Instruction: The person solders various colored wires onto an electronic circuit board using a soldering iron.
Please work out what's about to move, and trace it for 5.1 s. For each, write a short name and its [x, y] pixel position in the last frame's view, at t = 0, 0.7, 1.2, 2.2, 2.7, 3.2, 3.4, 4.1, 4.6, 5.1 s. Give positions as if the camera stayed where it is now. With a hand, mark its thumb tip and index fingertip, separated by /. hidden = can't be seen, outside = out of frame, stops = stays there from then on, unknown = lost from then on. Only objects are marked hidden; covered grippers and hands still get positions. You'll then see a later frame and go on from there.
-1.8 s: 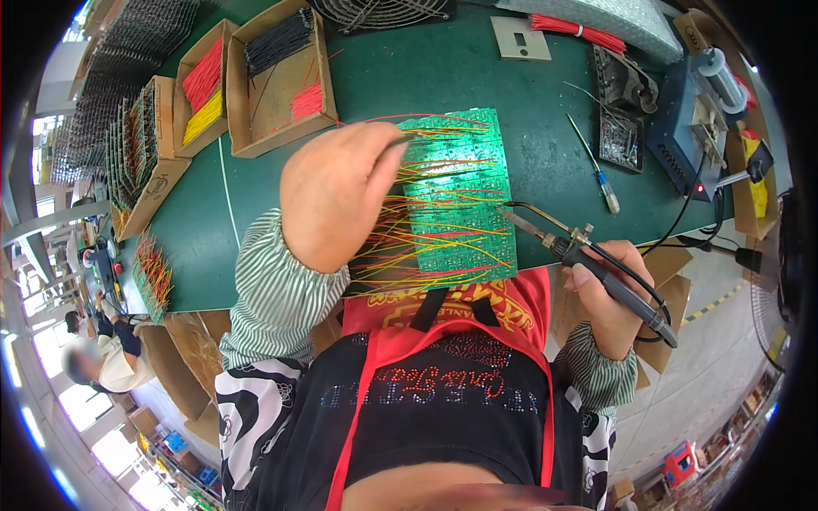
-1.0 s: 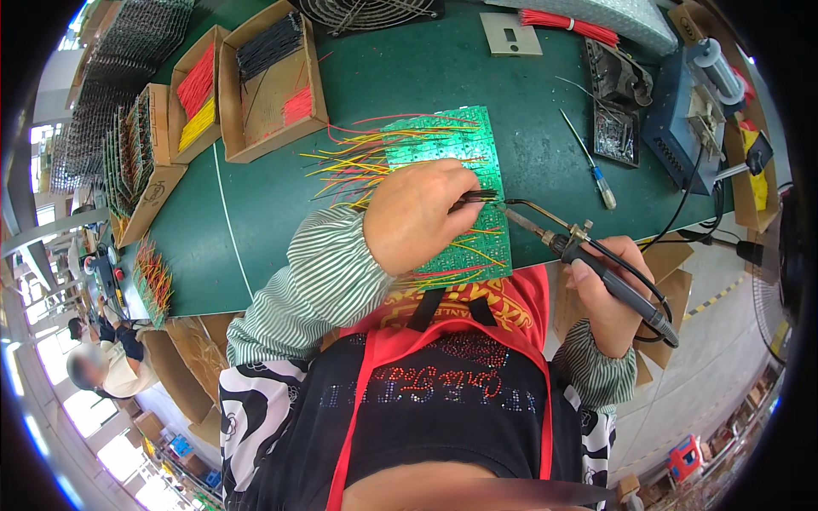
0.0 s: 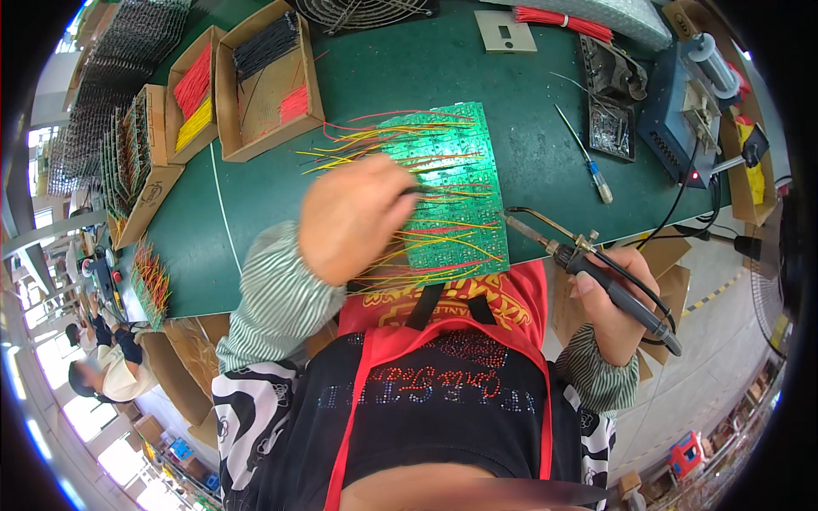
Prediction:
soldering iron with solder feed tube: [591, 271] [541, 297] [526, 287] [548, 295] [547, 288] [560, 293] [570, 292] [571, 287] [567, 284] [583, 288]
bunch of black wires: [412, 190] [390, 243] [392, 243] [412, 241] [422, 241] [422, 240] [428, 238] [450, 230] [448, 231] [407, 208]
left hand: [416, 202]/[408, 191] [403, 245]/[395, 235] [406, 250]/[397, 239] [372, 224]/[362, 218] [430, 248]/[423, 237] [430, 248]/[423, 237] [409, 240]/[405, 229] [457, 240]/[449, 228] [458, 238]/[449, 229] [421, 215]/[412, 205]
right hand: [577, 277]/[591, 263] [523, 303]/[538, 286] [507, 292]/[520, 277] [529, 300]/[541, 284] [530, 293]/[541, 276] [544, 300]/[558, 281] [556, 299]/[569, 281] [554, 293]/[565, 276] [550, 291]/[561, 274] [566, 296]/[576, 279]

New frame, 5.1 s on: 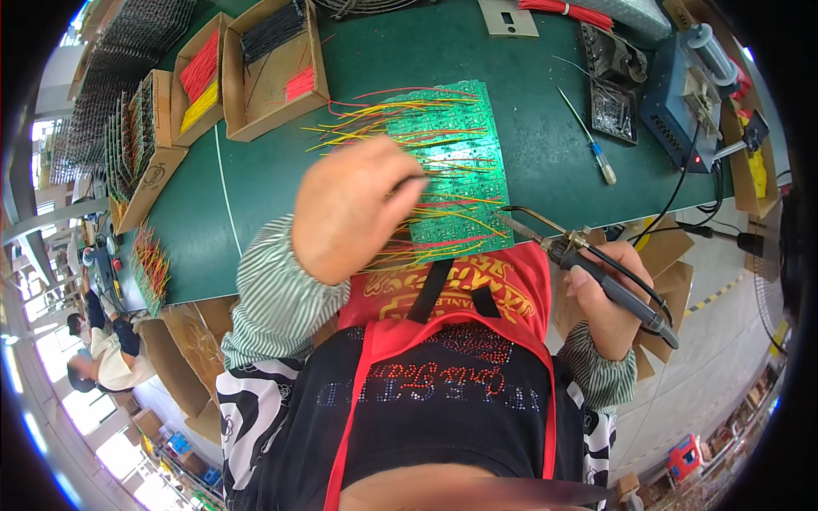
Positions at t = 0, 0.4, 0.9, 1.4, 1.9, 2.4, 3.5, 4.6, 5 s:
soldering iron with solder feed tube: [588, 267] [584, 266] [573, 262] [576, 262] [589, 267] [597, 268] [599, 273] [534, 302] [534, 297]
bunch of black wires: [409, 181] [429, 190] [452, 201] [453, 202] [451, 202] [482, 203] [478, 203] [399, 251] [401, 249]
left hand: [422, 188]/[414, 179] [447, 200]/[441, 184] [456, 213]/[447, 201] [457, 214]/[448, 204] [453, 215]/[446, 202] [480, 212]/[473, 205] [471, 209]/[463, 200] [413, 257]/[404, 246] [415, 257]/[406, 246]
right hand: [571, 275]/[581, 258] [567, 274]/[577, 256] [556, 270]/[567, 255] [560, 269]/[571, 254] [573, 274]/[584, 259] [584, 274]/[596, 260] [588, 280]/[599, 266] [519, 308]/[532, 292] [516, 302]/[529, 286]

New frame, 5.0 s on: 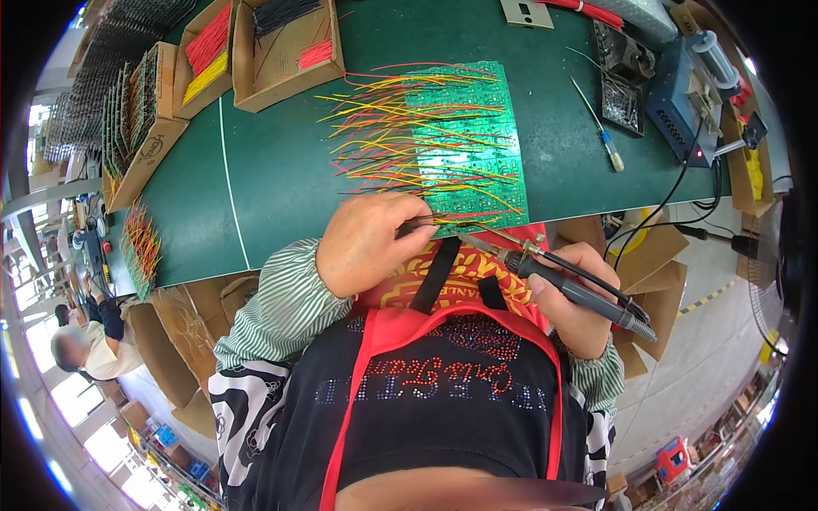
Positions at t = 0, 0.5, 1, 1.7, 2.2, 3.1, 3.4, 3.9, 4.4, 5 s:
soldering iron with solder feed tube: [550, 275] [547, 273] [567, 283] [566, 278] [581, 282] [571, 279] [581, 282] [588, 280] [585, 276] [599, 281]
bunch of black wires: [413, 225] [415, 226] [373, 172] [443, 224] [440, 224] [440, 224] [436, 224] [473, 220] [472, 219] [462, 202]
left hand: [427, 233]/[418, 222] [429, 234]/[420, 223] [383, 190]/[375, 180] [454, 230]/[445, 220] [452, 229]/[441, 220] [453, 228]/[442, 219] [450, 228]/[438, 220] [476, 228]/[467, 219] [477, 229]/[467, 218] [459, 208]/[455, 198]
right hand: [531, 280]/[544, 265] [531, 280]/[544, 264] [551, 286]/[564, 271] [551, 280]/[563, 266] [563, 286]/[573, 270] [554, 282]/[565, 267] [564, 287]/[575, 270] [573, 286]/[583, 271] [569, 281]/[579, 265] [584, 286]/[593, 271]

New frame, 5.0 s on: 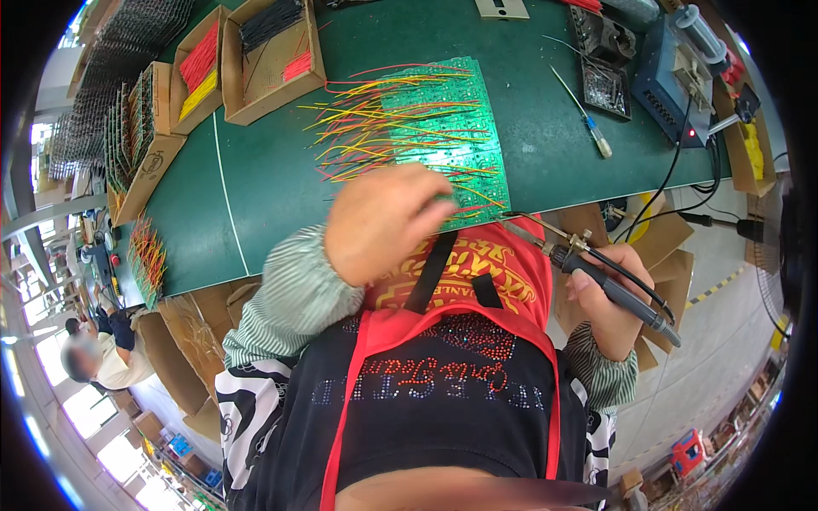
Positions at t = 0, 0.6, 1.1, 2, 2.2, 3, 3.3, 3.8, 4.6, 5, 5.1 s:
soldering iron with solder feed tube: [591, 272] [596, 270] [592, 266] [612, 242] [613, 223] [596, 166] [593, 168] [599, 186] stops
bunch of black wires: [442, 198] [488, 210] [487, 209] [310, 181] [241, 123] [257, 17] [380, 87] [429, 124] [449, 136] stops
left hand: [440, 204]/[436, 195] [486, 218]/[478, 211] [485, 216]/[477, 210] [332, 186]/[329, 182] [274, 117]/[271, 115] [281, 14]/[281, 11] [396, 85]/[393, 80] [451, 132]/[446, 122] [469, 144]/[468, 134] stops
right hand: [575, 278]/[585, 262] [581, 276]/[592, 259] [577, 272]/[588, 257] [608, 246]/[618, 231] [609, 229]/[616, 215] [598, 165]/[603, 158] [591, 169]/[598, 161] [596, 183]/[602, 173] [600, 190]/[606, 182] stops

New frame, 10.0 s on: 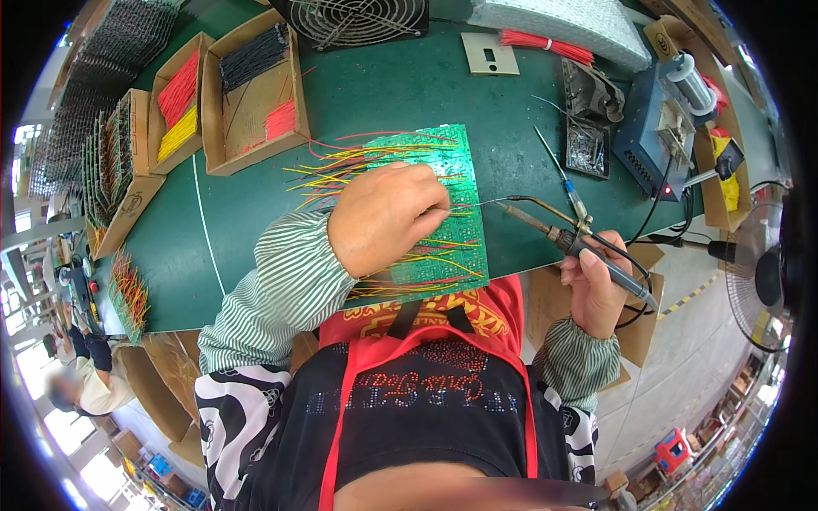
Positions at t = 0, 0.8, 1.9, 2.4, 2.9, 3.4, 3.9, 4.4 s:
soldering iron with solder feed tube: [583, 252] [578, 232] [560, 221] [558, 228] [559, 228] [554, 227] [559, 227] [535, 236]
small bunch of short red wires: hidden hidden [282, 116] [283, 107] [282, 103] [266, 101] [248, 100] [259, 186]
left hand: [441, 216]/[433, 211] [195, 88]/[196, 99] [284, 120]/[279, 112] [276, 111]/[271, 108] [278, 108]/[272, 105] [221, 101]/[220, 102] [240, 110]/[238, 103] [249, 181]/[254, 177]
right hand: [584, 251]/[587, 242] [576, 231]/[582, 224] [556, 223]/[564, 210] [551, 230]/[559, 216] [556, 231]/[563, 219] [545, 227]/[553, 213] [546, 227]/[556, 212] [504, 232]/[509, 210]

